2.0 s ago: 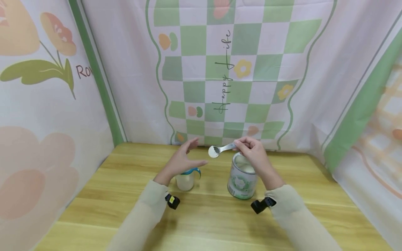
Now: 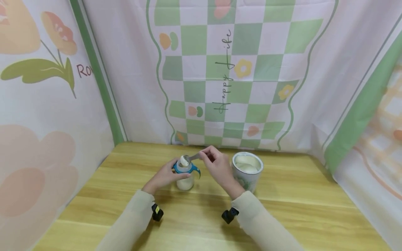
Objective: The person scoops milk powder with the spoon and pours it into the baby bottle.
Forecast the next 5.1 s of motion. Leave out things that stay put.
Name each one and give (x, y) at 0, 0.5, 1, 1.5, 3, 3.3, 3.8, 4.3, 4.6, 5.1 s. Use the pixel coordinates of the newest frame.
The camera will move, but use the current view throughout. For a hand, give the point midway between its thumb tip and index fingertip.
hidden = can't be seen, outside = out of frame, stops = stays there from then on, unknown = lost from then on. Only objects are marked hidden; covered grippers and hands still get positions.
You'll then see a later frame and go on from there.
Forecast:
metal measuring spoon: (192, 158) (191, 162) (189, 164) (187, 164) (192, 159) (193, 157) (198, 156) (209, 153) (217, 153) (231, 150)
left hand: (196, 166) (196, 166) (196, 166) (196, 165) (195, 165) (195, 165) (196, 166) (198, 163) (201, 161) (211, 156)
right hand: (208, 154) (203, 161) (202, 170) (201, 171) (207, 159) (210, 156) (217, 153) (227, 150) (235, 149) (251, 146)

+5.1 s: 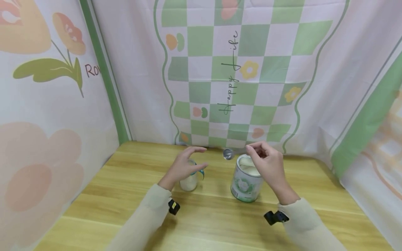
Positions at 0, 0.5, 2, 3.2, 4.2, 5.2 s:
metal measuring spoon: (236, 152) (249, 157) (256, 169) stops
left hand: (215, 157) (234, 159) (257, 164) (261, 167) (261, 167) (241, 158)
right hand: (256, 148) (269, 152) (268, 163) (270, 162) (271, 155) (274, 158)

